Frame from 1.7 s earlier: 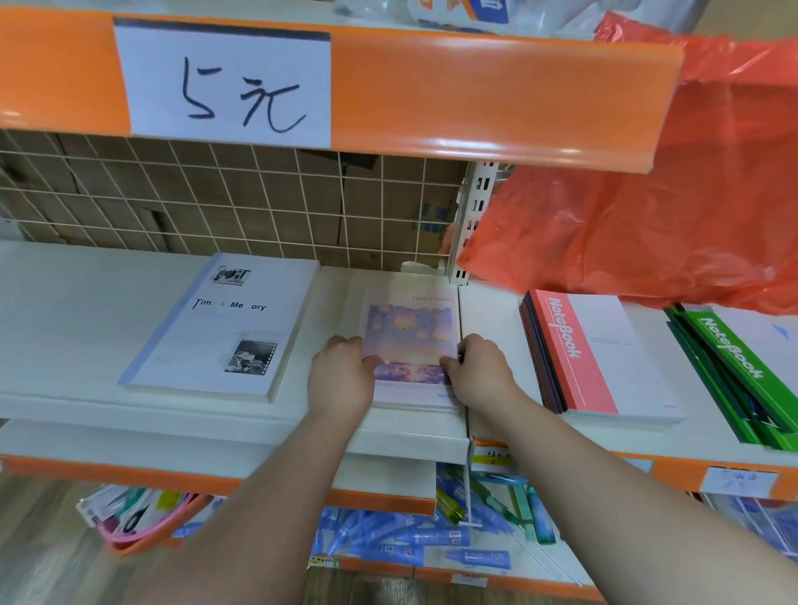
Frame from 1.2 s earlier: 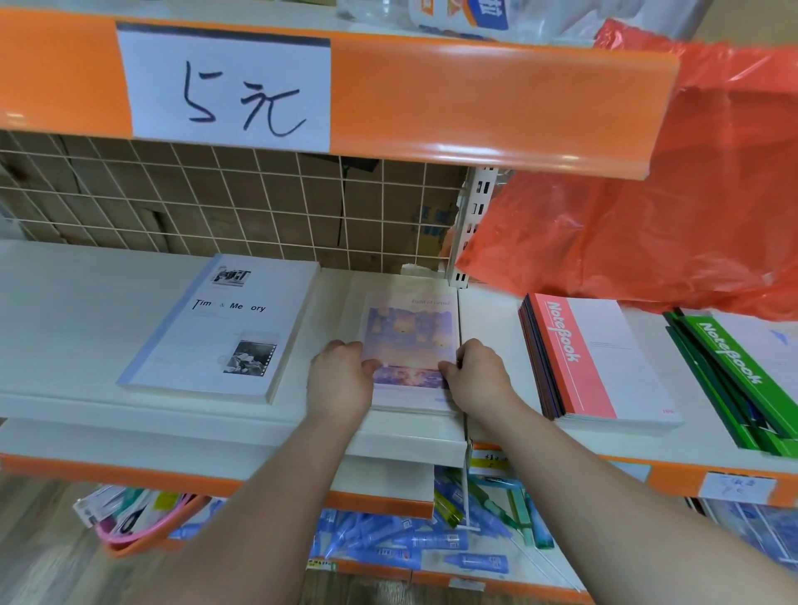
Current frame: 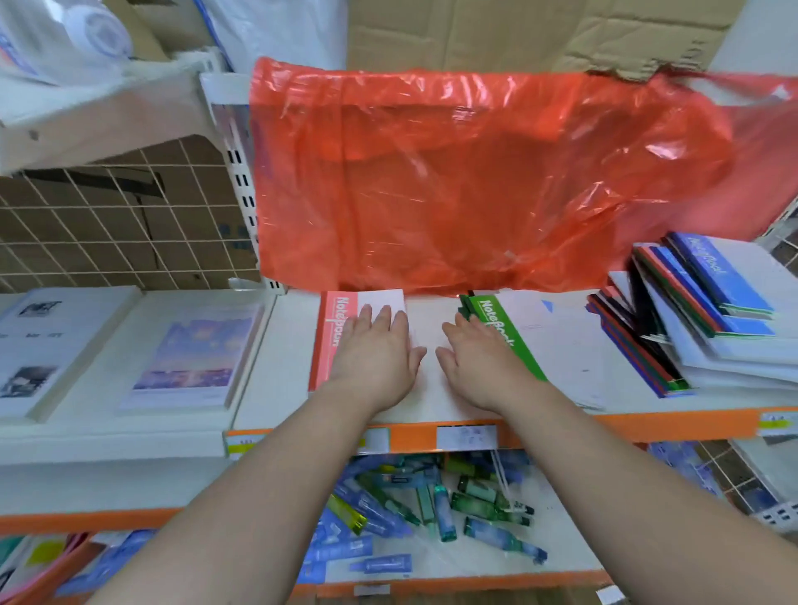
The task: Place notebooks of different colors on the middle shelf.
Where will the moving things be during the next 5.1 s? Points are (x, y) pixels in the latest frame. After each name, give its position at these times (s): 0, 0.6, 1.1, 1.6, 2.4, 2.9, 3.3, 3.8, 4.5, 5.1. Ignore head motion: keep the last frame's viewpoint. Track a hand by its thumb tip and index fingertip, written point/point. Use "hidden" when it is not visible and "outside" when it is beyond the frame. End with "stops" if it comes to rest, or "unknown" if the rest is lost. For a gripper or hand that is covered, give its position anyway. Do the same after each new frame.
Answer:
green and white notebook: (539, 343) (539, 343) (540, 340) (543, 342) (448, 340) (445, 340) hidden hidden hidden hidden
blue and white notebook: hidden hidden hidden hidden (562, 335) (562, 336) (451, 328) (447, 335) hidden hidden
gray and white notebook: hidden hidden hidden hidden hidden hidden (565, 342) (558, 341) (473, 319) (467, 328)
left hand: (418, 346)/(396, 314) (470, 351)/(443, 319) (480, 348)/(458, 319) (479, 346)/(472, 338) (426, 331)/(432, 320) (428, 334)/(439, 319) (423, 330)/(429, 323) (411, 324)/(417, 320) (438, 321)/(436, 316) (420, 323)/(426, 318)
right hand: (439, 345)/(445, 325) (494, 351)/(495, 327) (504, 364)/(518, 346) (524, 364)/(517, 348) (499, 363)/(533, 346) (529, 360)/(521, 347) (447, 352)/(446, 344) (520, 366)/(518, 360) (467, 336)/(448, 321) (506, 364)/(519, 351)

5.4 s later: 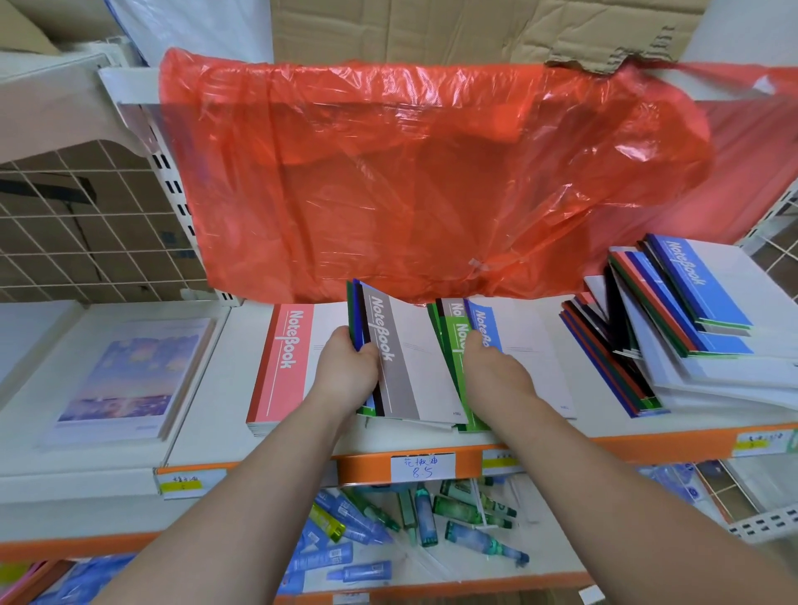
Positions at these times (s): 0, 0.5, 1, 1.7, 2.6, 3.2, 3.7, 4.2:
blue and white notebook: (517, 355) (405, 350) (462, 328) (497, 312) (328, 344) (311, 355) stops
left hand: (367, 344)/(374, 334) (385, 328)/(384, 339) (418, 320)/(417, 308) (457, 318)/(455, 304) (297, 324)/(282, 334) (286, 334)/(268, 342) (287, 338)/(271, 346) (285, 342)/(268, 351)
right hand: (484, 374)/(478, 335) (396, 366)/(384, 361) (487, 323)/(480, 313) (514, 323)/(510, 314) (360, 328)/(359, 323) (349, 340)/(362, 337) stops

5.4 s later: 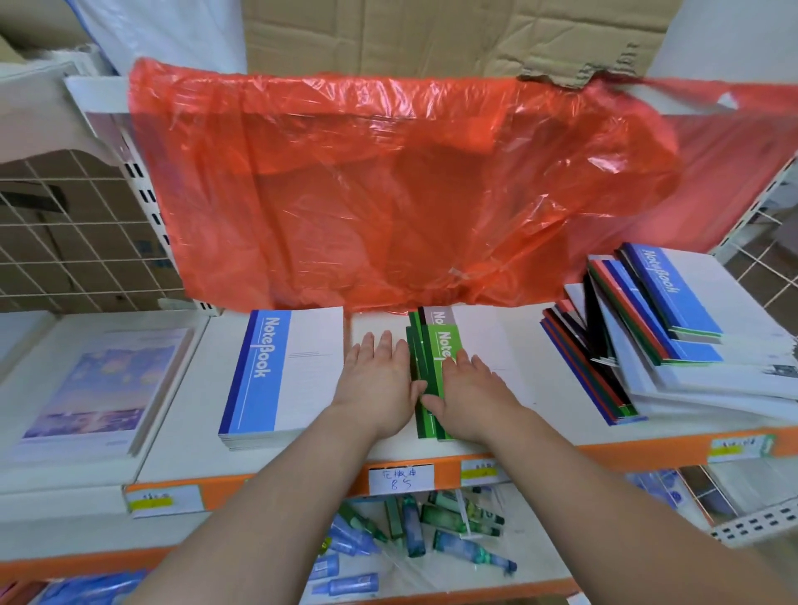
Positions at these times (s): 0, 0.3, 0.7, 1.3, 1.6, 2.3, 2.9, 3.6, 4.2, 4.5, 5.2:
light green and white notebook: (484, 368) (483, 373) (483, 370) (421, 348) (399, 362) (394, 356) hidden hidden hidden hidden hidden
gray and white notebook: (464, 316) (464, 316) (464, 316) (464, 316) (476, 348) (445, 344) (387, 361) hidden hidden hidden hidden
green and white notebook: hidden hidden hidden hidden hidden hidden (474, 349) (388, 342) (373, 363) (379, 361) hidden
green and white notebook: hidden hidden hidden hidden hidden hidden hidden (463, 353) (465, 355) (464, 355) (389, 352)
left hand: (420, 377)/(399, 335) (415, 381)/(395, 348) (421, 379)/(402, 350) (415, 333)/(422, 352) (364, 346)/(368, 336) (379, 344)/(390, 333) (355, 345)/(361, 332) (376, 325)/(375, 331) (347, 348)/(348, 333) (352, 348)/(352, 332) (383, 342)/(372, 333)
right hand: (423, 393)/(449, 355) (433, 407)/(446, 386) (430, 406)/(455, 375) (432, 369)/(416, 345) (457, 371)/(461, 369) (433, 358)/(427, 333) (442, 384)/(468, 366) (384, 372)/(380, 371) (441, 395)/(447, 387) (446, 391)/(445, 386) (394, 387)/(378, 378)

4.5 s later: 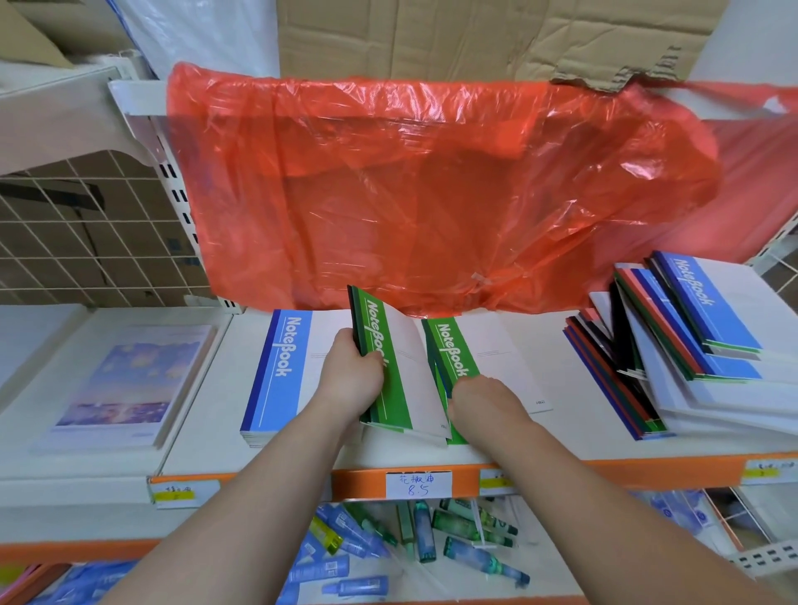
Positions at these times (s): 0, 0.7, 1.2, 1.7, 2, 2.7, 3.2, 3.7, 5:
green and white notebook: (486, 362) (412, 357) (476, 323) (498, 333) (498, 324) (319, 350) (315, 361) (317, 365) (302, 368)
left hand: (373, 350)/(374, 334) (404, 345)/(394, 336) (436, 335)/(437, 311) (454, 336)/(454, 320) (452, 332)/(451, 315) (290, 336)/(272, 351) (292, 347)/(269, 358) (287, 351)/(264, 359) (463, 379)/(442, 343)
right hand: (466, 398)/(464, 392) (415, 392)/(399, 382) (510, 338)/(504, 324) (523, 345)/(522, 332) (522, 343)/(520, 329) (351, 338)/(361, 328) (346, 350)/(354, 343) (340, 356)/(354, 352) (495, 382)/(511, 350)

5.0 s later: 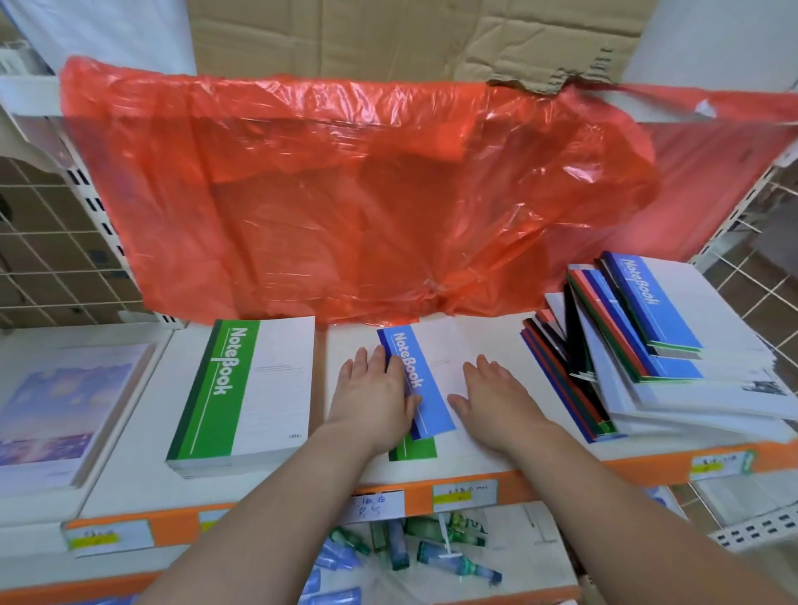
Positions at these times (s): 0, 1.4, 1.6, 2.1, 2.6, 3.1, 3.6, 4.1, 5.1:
blue and white notebook: (439, 377) (343, 371) (339, 376) (381, 382) hidden hidden hidden hidden hidden
green and white notebook: (434, 447) (434, 447) (437, 388) (429, 370) (416, 367) (444, 348) (448, 338) (288, 345) (256, 383)
left hand: (416, 391)/(395, 354) (314, 360)/(312, 358) (307, 363)/(307, 360) (354, 377)/(362, 363) (382, 370)/(393, 353) (404, 358)/(403, 338) (397, 348)/(397, 336) (239, 337)/(235, 340) (215, 367)/(196, 374)
right hand: (450, 391)/(467, 356) (391, 415)/(430, 383) (399, 423)/(424, 401) (440, 378)/(436, 361) (444, 369)/(450, 350) (469, 365)/(466, 352) (475, 360)/(465, 350) (336, 341)/(330, 327) (293, 377)/(309, 371)

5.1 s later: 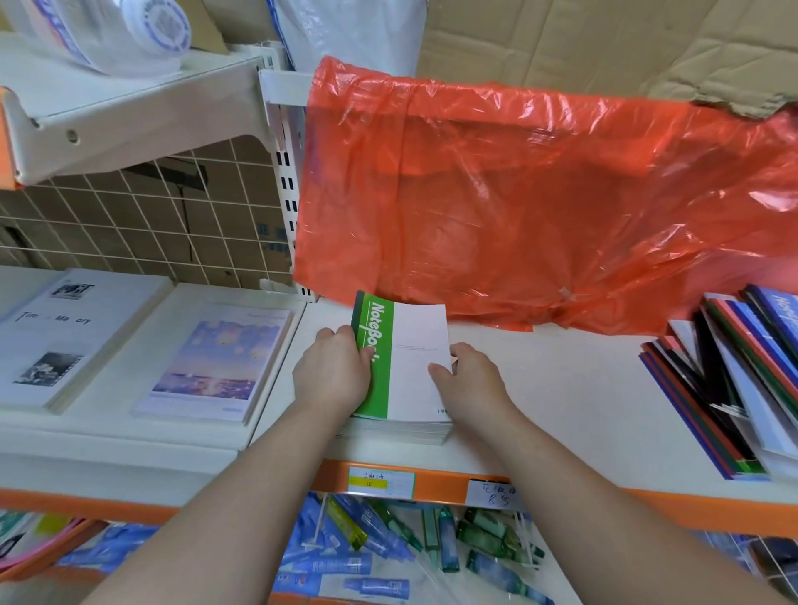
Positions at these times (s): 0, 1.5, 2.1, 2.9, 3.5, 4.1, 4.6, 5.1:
green and white notebook: (399, 359) (383, 361) stops
blue and white notebook: (781, 322) (781, 322) (781, 322) (781, 322) outside (732, 320) (678, 353) (682, 354)
left hand: (368, 339)/(348, 343) (501, 365)/(482, 325) (676, 386)/(640, 341) (770, 372)/(728, 327) (748, 375)/(706, 333) (747, 302)/(748, 334) (685, 341)/(702, 325) (690, 341)/(711, 326)
right hand: (432, 360)/(440, 358) (510, 375)/(520, 347) (693, 390)/(687, 354) (797, 363)/outside outside outside/(797, 327) outside outside

